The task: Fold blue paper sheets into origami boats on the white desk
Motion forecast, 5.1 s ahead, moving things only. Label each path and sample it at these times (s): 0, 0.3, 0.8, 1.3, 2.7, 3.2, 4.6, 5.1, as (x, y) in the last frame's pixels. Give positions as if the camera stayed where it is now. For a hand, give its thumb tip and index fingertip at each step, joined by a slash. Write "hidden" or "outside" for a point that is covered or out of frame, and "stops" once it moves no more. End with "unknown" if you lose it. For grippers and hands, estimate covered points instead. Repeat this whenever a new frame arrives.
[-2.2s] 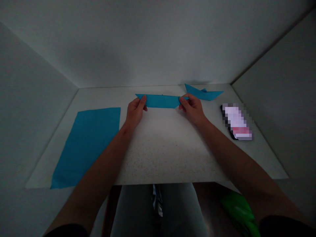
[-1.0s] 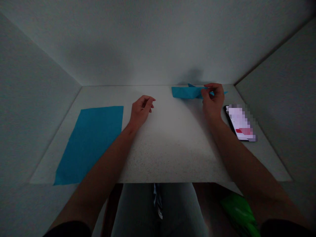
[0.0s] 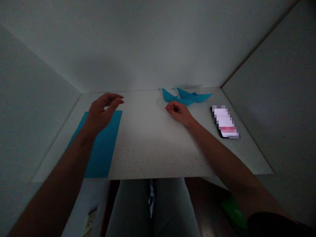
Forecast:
blue paper sheet: (100, 144) (97, 143) (144, 152) (156, 127) (151, 110) (154, 111) (155, 109) (154, 113)
left hand: (120, 101)/(122, 100) (96, 169)/(85, 147) (113, 175)/(132, 161) (151, 103)/(152, 102) (140, 102)/(142, 98) (140, 105)/(141, 98) (137, 99)/(140, 97) (139, 101)/(140, 99)

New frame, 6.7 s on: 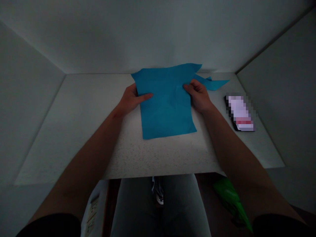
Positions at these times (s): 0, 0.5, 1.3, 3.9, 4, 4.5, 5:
blue paper sheet: (166, 101) (162, 93) (164, 87) (160, 104) (160, 104) (161, 111) (161, 113)
left hand: (151, 96)/(149, 84) (147, 86)/(146, 83) (150, 92)/(149, 86) (147, 95)/(144, 91) (150, 98)/(149, 91) (161, 115)/(158, 103) (160, 111)/(162, 104)
right hand: (185, 85)/(182, 83) (179, 95)/(175, 87) (181, 91)/(177, 83) (174, 98)/(174, 88) (173, 99)/(173, 89) (168, 111)/(164, 107) (168, 108)/(165, 106)

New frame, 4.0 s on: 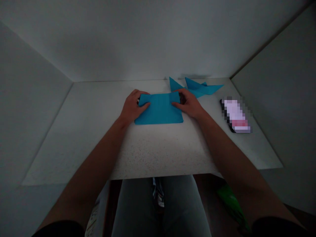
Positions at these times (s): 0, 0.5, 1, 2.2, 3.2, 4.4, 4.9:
blue paper sheet: (159, 109) (160, 114) (160, 116) (159, 114) (161, 114) (161, 106) (161, 101)
left hand: (149, 103)/(148, 97) (160, 118)/(157, 107) (159, 115)/(161, 108) (160, 113)/(161, 110) (156, 115)/(152, 109) (154, 105)/(149, 100) (151, 99)/(146, 99)
right hand: (171, 104)/(171, 94) (166, 115)/(162, 111) (167, 112)/(164, 110) (168, 117)/(162, 115) (167, 118)/(170, 109) (171, 105)/(176, 102) (172, 101)/(177, 98)

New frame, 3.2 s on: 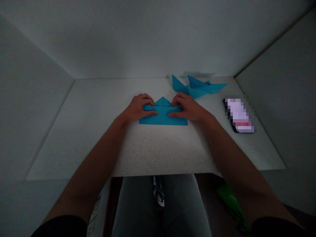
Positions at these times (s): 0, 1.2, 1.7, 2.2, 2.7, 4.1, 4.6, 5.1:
blue paper sheet: (163, 113) (163, 105) (163, 99) (162, 94) (163, 93) (164, 93) (164, 91) (165, 89)
left hand: (158, 113)/(154, 108) (156, 103)/(151, 98) (153, 97)/(149, 97) (151, 95)/(146, 90) (152, 95)/(146, 88) (149, 91)/(141, 91) (146, 89)/(139, 87) (151, 93)/(144, 92)
right hand: (169, 116)/(172, 108) (174, 103)/(178, 100) (175, 99)/(180, 96) (180, 91)/(177, 89) (179, 94)/(180, 91) (179, 93)/(181, 91) (179, 94)/(182, 88) (179, 93)/(184, 85)

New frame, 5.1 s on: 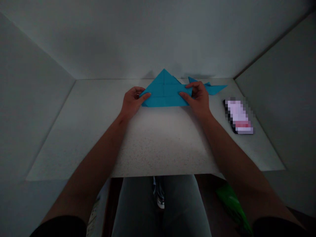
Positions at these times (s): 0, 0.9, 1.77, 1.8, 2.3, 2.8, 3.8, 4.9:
left hand: (151, 94)/(144, 92) (151, 92)/(144, 95) (151, 93)/(148, 95) (151, 93)/(148, 95) (152, 94)/(148, 94) (155, 100)/(148, 93) (152, 95)/(151, 91) (151, 91)/(146, 90)
right hand: (179, 94)/(184, 86) (178, 94)/(183, 93) (185, 89)/(186, 89) (185, 89)/(186, 89) (183, 92)/(185, 89) (183, 91)/(184, 89) (184, 92)/(190, 77) (184, 91)/(183, 85)

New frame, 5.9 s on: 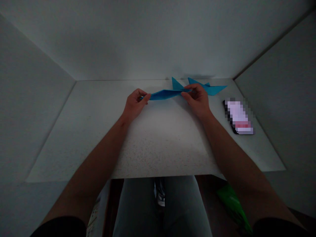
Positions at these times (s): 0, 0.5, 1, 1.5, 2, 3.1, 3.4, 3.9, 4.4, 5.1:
blue paper sheet: (165, 95) (165, 100) (163, 105) (163, 105) (163, 108) stops
left hand: (152, 95)/(146, 97) (161, 108)/(156, 107) (159, 111)/(155, 100) (157, 107)/(157, 107) (156, 105)/(154, 106) stops
right hand: (181, 94)/(184, 89) (174, 101)/(172, 95) (170, 110)/(164, 109) (170, 107)/(167, 105) (170, 105)/(172, 106) (170, 107)/(173, 108) stops

